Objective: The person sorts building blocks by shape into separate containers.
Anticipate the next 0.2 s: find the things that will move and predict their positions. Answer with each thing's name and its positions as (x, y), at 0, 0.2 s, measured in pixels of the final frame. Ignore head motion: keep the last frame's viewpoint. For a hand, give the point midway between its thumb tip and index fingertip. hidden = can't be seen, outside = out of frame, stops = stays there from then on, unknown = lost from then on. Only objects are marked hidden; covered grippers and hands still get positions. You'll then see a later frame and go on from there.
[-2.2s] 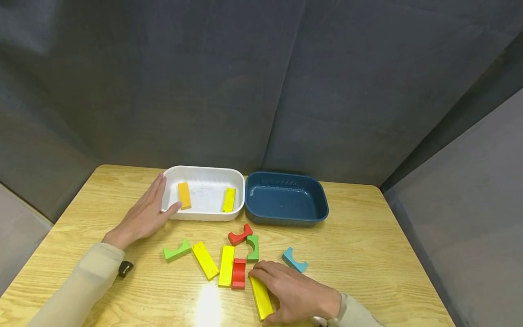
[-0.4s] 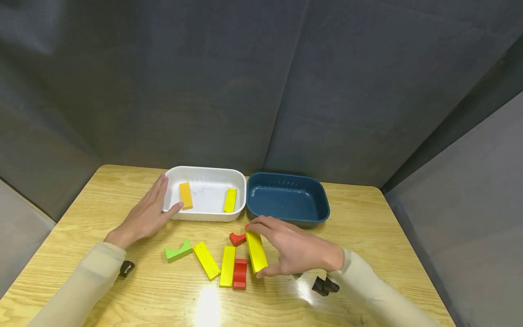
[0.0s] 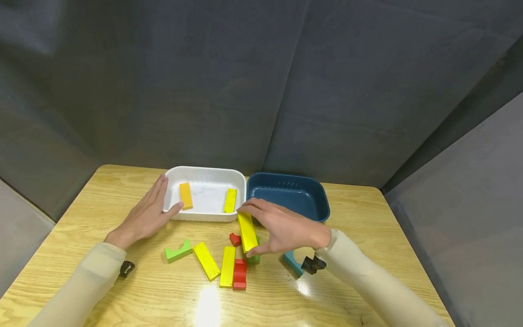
yellow rectangular block: (248, 232) (241, 221)

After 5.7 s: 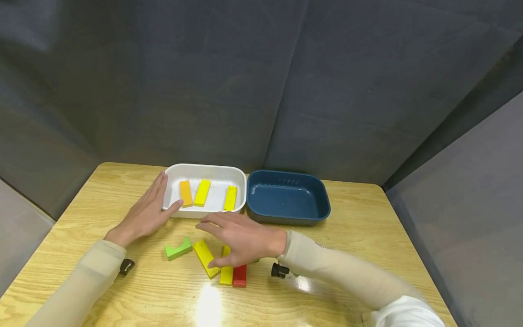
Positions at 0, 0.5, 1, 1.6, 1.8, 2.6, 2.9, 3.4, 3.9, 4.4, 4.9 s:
yellow rectangular block: (206, 258) (206, 258) (206, 258) (206, 259) (206, 259) (205, 259) (206, 259) (209, 257) (214, 254) (216, 235) (216, 210)
right hand: (212, 244) (210, 257) (209, 259) (210, 258) (210, 258) (209, 257) (210, 257) (213, 255) (216, 251) (219, 233) (220, 210)

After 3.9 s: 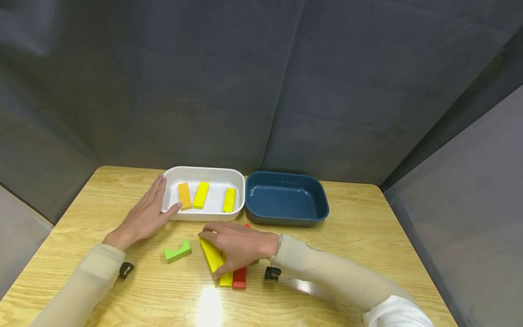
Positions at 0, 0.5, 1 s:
yellow rectangular block: (212, 255) (215, 237) (215, 211)
right hand: (215, 253) (218, 235) (219, 212)

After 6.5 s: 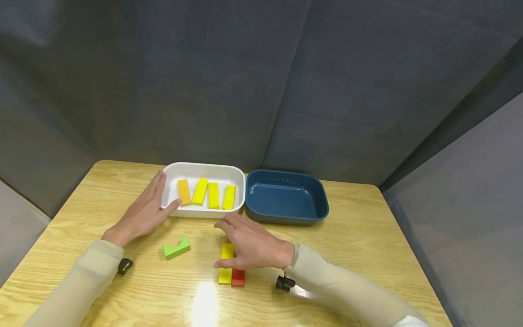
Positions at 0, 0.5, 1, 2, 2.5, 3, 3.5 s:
yellow rectangular block: (226, 263) (226, 263) (226, 265) (226, 266) (223, 260) (223, 241) (220, 216)
right hand: (224, 243) (227, 258) (228, 263) (229, 264) (226, 258) (225, 239) (223, 216)

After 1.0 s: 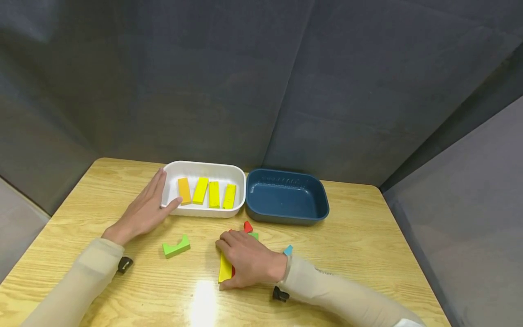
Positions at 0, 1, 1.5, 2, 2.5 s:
yellow rectangular block: (226, 264) (226, 265) (223, 259) (223, 240) (220, 215)
right hand: (228, 262) (229, 263) (226, 257) (225, 238) (223, 215)

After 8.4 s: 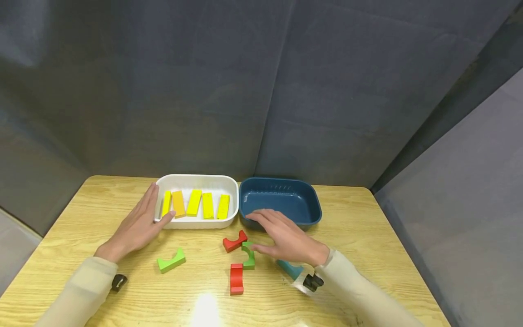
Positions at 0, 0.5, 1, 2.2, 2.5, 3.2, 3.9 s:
right hand: (257, 230) (278, 227) (300, 219) (315, 203) (315, 203) unknown

